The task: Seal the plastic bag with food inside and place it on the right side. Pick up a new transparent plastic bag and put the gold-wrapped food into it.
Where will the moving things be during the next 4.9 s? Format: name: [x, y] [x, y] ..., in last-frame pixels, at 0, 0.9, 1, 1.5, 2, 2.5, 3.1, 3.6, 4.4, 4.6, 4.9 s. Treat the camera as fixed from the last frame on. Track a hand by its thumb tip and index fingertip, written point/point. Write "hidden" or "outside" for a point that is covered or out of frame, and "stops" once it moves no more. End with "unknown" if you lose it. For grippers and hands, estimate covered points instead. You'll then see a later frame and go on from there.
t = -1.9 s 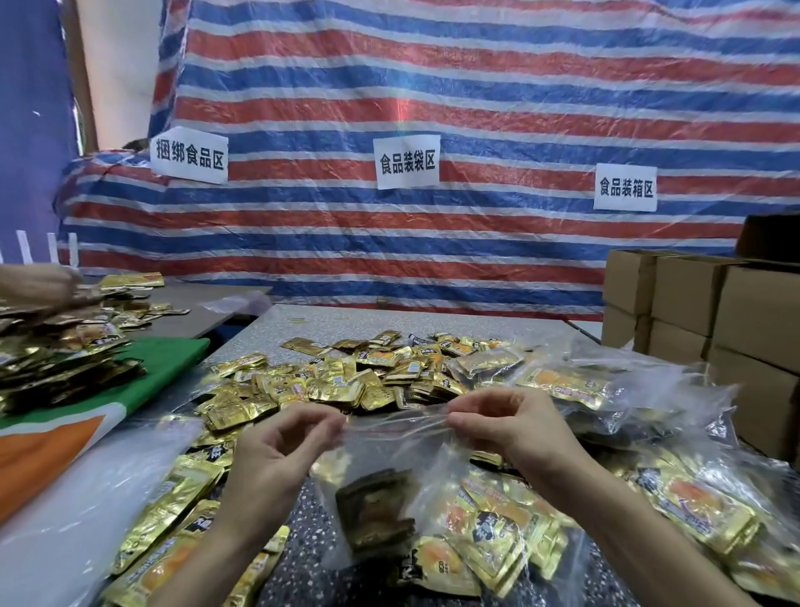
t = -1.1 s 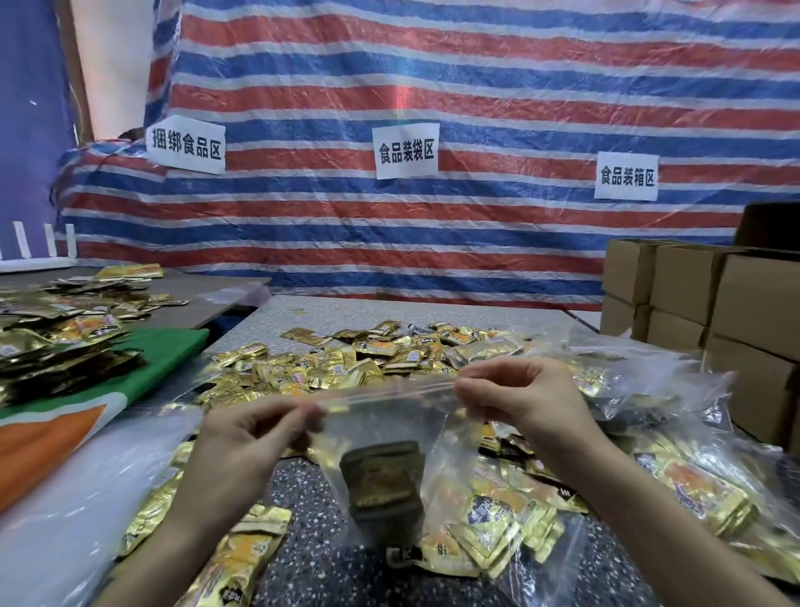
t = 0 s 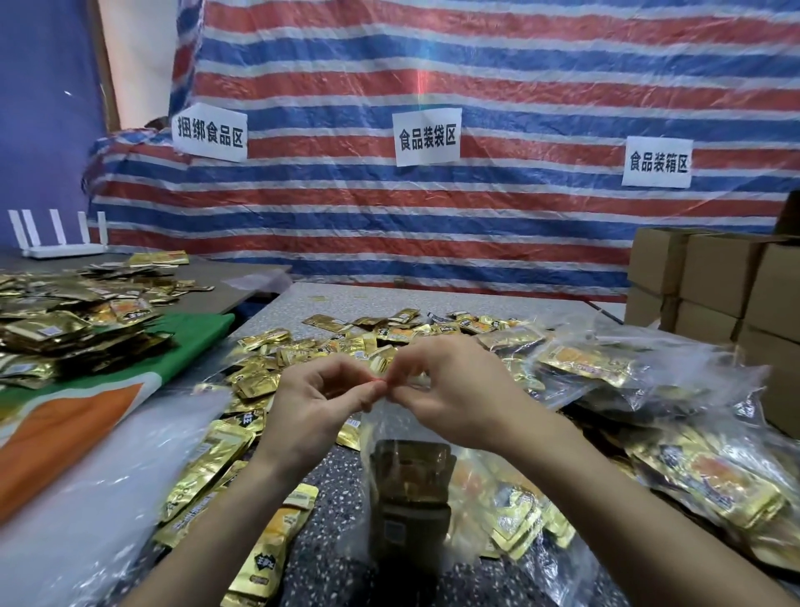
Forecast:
clear zip bag of gold packets: [415, 482] [414, 486] [415, 485] [416, 480] [418, 479] [429, 476] [442, 482] [488, 419] [590, 312] stops
left hand: [383, 387]/[383, 387] [385, 388]/[383, 387] [388, 386]/[386, 386] [372, 382]/[367, 383] [363, 379]/[364, 376] [361, 377]/[361, 369] [379, 374]/[383, 377] [450, 359]/[438, 333] [344, 412]/[349, 401] [237, 425]/[230, 413] [162, 464]/[155, 465]
right hand: [378, 384]/[379, 382] [385, 384]/[389, 386] [391, 383]/[397, 386] [436, 393]/[443, 398] [485, 401]/[498, 413] [506, 401]/[524, 418] [444, 563]/[452, 462] [453, 467]/[454, 455] [398, 429]/[399, 422] [403, 440]/[402, 430] [418, 453]/[413, 445]

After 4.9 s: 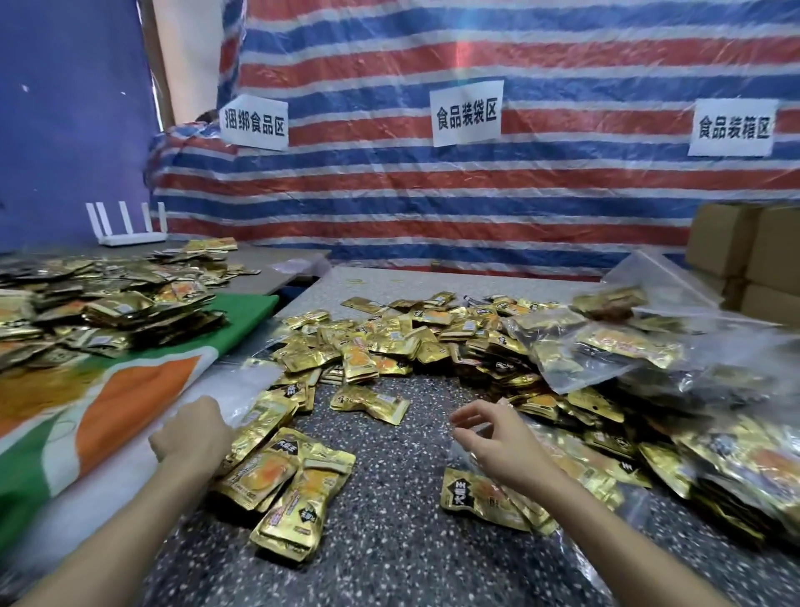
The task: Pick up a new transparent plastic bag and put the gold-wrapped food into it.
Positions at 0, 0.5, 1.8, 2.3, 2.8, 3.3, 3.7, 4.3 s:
clear zip bag: hidden [363, 322] [385, 412] [395, 415] [450, 421] [443, 410] [463, 417] [448, 399]
clear zip bag: hidden hidden hidden [363, 517] [405, 495] stops
left hand: [218, 426]/[213, 426] [344, 384]/[351, 374] [387, 372]/[379, 381] [421, 388]/[411, 408] [431, 406]/[442, 418] [381, 359]/[377, 382] [401, 355]/[403, 375] [386, 370]/[368, 350]
right hand: [450, 428]/[445, 420] [458, 378]/[442, 407] [389, 402]/[358, 399] [394, 432]/[375, 420] [472, 414]/[510, 450] [508, 395]/[516, 420] [491, 401]/[505, 402] [482, 385]/[469, 382]

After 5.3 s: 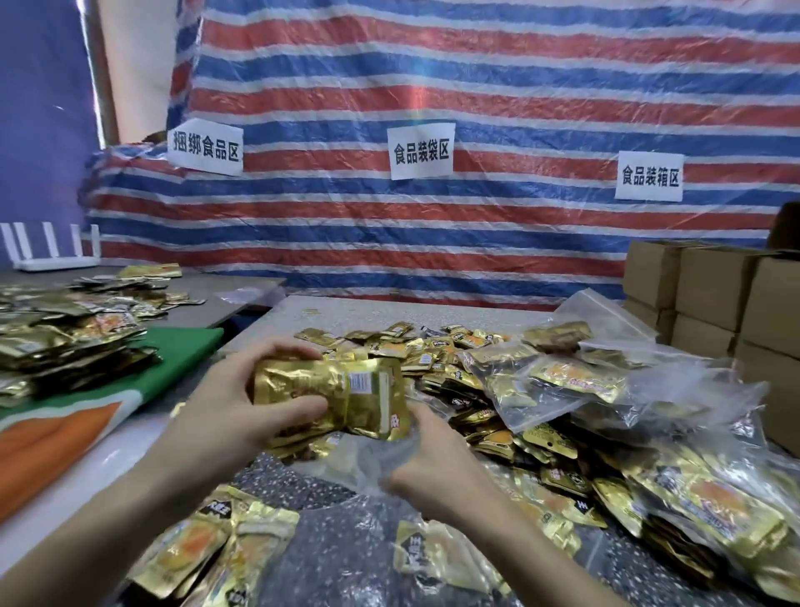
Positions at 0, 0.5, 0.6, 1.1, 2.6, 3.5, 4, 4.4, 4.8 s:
clear zip bag: [369, 461] [379, 462] [377, 467] [366, 485] [386, 465] [375, 490] [386, 476] [376, 456] [359, 467]
bundle of gold food packets: [331, 398] [341, 446] [341, 461] [361, 509] [371, 505] [361, 523] [386, 514] [355, 507] [331, 512]
bundle of gold food packets: hidden hidden hidden hidden [342, 346] [385, 500] [410, 502] [390, 495] [370, 503]
left hand: [326, 410]/[322, 362] [336, 459]/[344, 416] [340, 466]/[336, 420] [368, 475]/[362, 413] [338, 381]/[342, 326] [384, 478]/[365, 462] [349, 424]/[347, 425] [339, 380]/[336, 351] [322, 384]/[316, 358]
right hand: [382, 479]/[385, 404] [359, 502]/[366, 429] [349, 495]/[370, 428] [367, 486]/[364, 416] [428, 458]/[410, 386] [404, 419]/[391, 408] [441, 446]/[416, 438] [453, 402]/[439, 402] [455, 431]/[452, 425]

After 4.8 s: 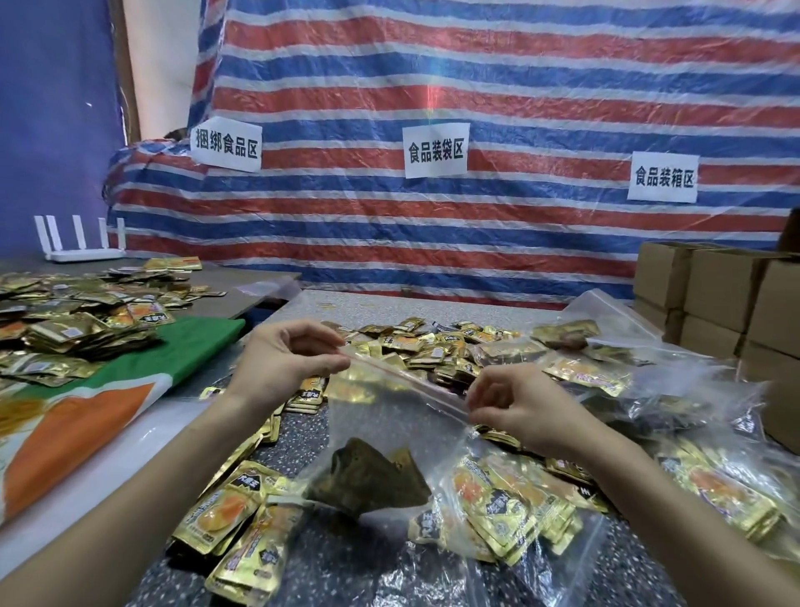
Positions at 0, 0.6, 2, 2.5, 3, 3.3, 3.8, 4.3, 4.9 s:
clear zip bag: [381, 444] [416, 456] [381, 474] [388, 478] [388, 475] [395, 464] [389, 457] [385, 447] [399, 428]
bundle of gold food packets: [356, 482] [410, 495] [359, 515] [366, 521] [368, 516] [379, 510] [368, 500] [362, 487] [365, 463]
bundle of gold food packets: [391, 476] [441, 488] [397, 507] [404, 513] [405, 509] [415, 509] [403, 499] [396, 486] [394, 459]
left hand: [349, 369]/[344, 345] [362, 393]/[350, 364] [371, 385]/[350, 363] [396, 397]/[378, 382] [390, 390]/[366, 379] [378, 378]/[350, 368] [351, 365]/[318, 358] [333, 356]/[304, 351] [385, 341]/[360, 341]
right hand: [468, 415]/[465, 410] [457, 387]/[447, 360] [416, 404]/[419, 411] [396, 391]/[394, 395] [393, 389]/[403, 395] [402, 390]/[410, 397] [434, 403]/[440, 410] [464, 413]/[473, 418] [451, 471]/[468, 435]

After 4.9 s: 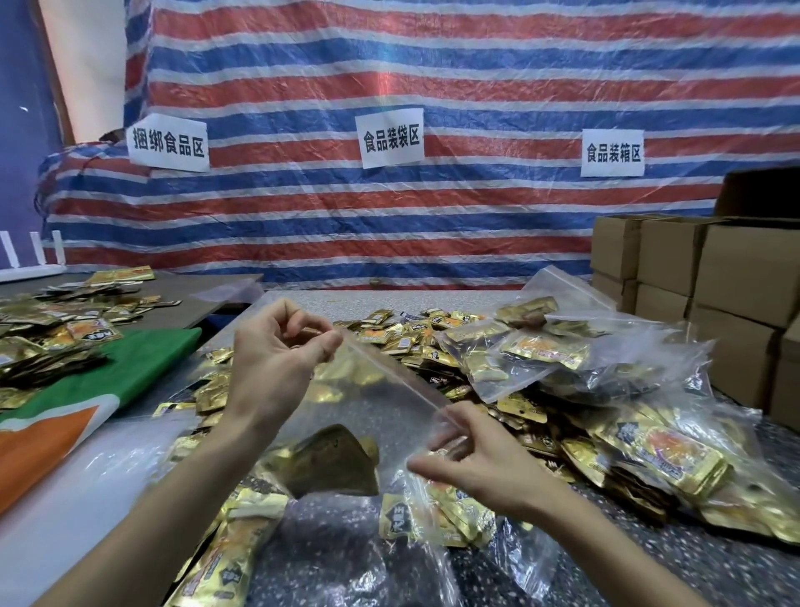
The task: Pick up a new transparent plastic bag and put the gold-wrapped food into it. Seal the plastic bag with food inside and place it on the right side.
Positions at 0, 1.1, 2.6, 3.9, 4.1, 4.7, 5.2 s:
clear zip bag: [352, 426] [489, 344] stops
clear zip bag: [344, 553] [344, 553] [350, 548] [371, 471] [372, 467] [365, 466] [380, 458]
bundle of gold food packets: hidden hidden hidden hidden hidden [360, 340] [376, 405]
left hand: [334, 337]/[303, 339] [342, 394]/[344, 390] [375, 484]/[408, 490] [351, 383]/[350, 372] [334, 393]/[335, 349] [359, 321]/[364, 327] [387, 417]/[394, 392]
right hand: [408, 464]/[429, 423] [428, 374]/[425, 386] [360, 480]/[371, 492] [429, 418]/[396, 415] [424, 425]/[400, 397] [413, 448]/[395, 402] [393, 468]/[389, 411]

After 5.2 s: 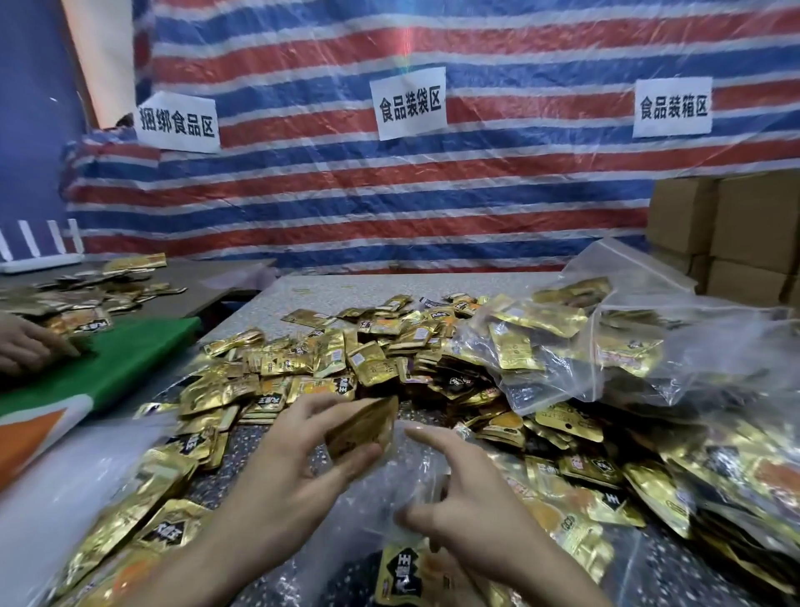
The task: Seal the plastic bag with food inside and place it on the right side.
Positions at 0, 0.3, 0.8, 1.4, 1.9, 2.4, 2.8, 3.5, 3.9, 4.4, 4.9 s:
clear zip bag: [369, 507] [377, 489] [384, 488] [379, 490] [369, 509] [383, 501] [346, 479] [344, 548] [342, 494] [353, 491] [342, 514]
bundle of gold food packets: [362, 432] [368, 508] [353, 522] [353, 523] [338, 529] [351, 541] [316, 523] outside [313, 583] [313, 580] [310, 599]
bundle of gold food packets: hidden hidden hidden [320, 378] [373, 400] [386, 476] [348, 504] [353, 601] [361, 557] [363, 546] [360, 563]
left hand: [377, 451]/[390, 412] [350, 506]/[383, 403] [352, 379]/[349, 369] [334, 396]/[327, 401] [389, 397]/[375, 404] [397, 509]/[368, 451] [305, 436]/[301, 430] [271, 486]/[276, 439] [260, 431]/[260, 452] [277, 389]/[286, 416] [318, 395]/[321, 411]
right hand: [389, 519]/[387, 434] [393, 498]/[395, 406] [412, 491]/[418, 401] [410, 488]/[422, 414] [404, 502]/[414, 406] [451, 484]/[414, 414] [427, 456]/[399, 428] [409, 448]/[434, 444] [444, 385]/[422, 403] [463, 383]/[456, 352] [324, 385]/[315, 387]

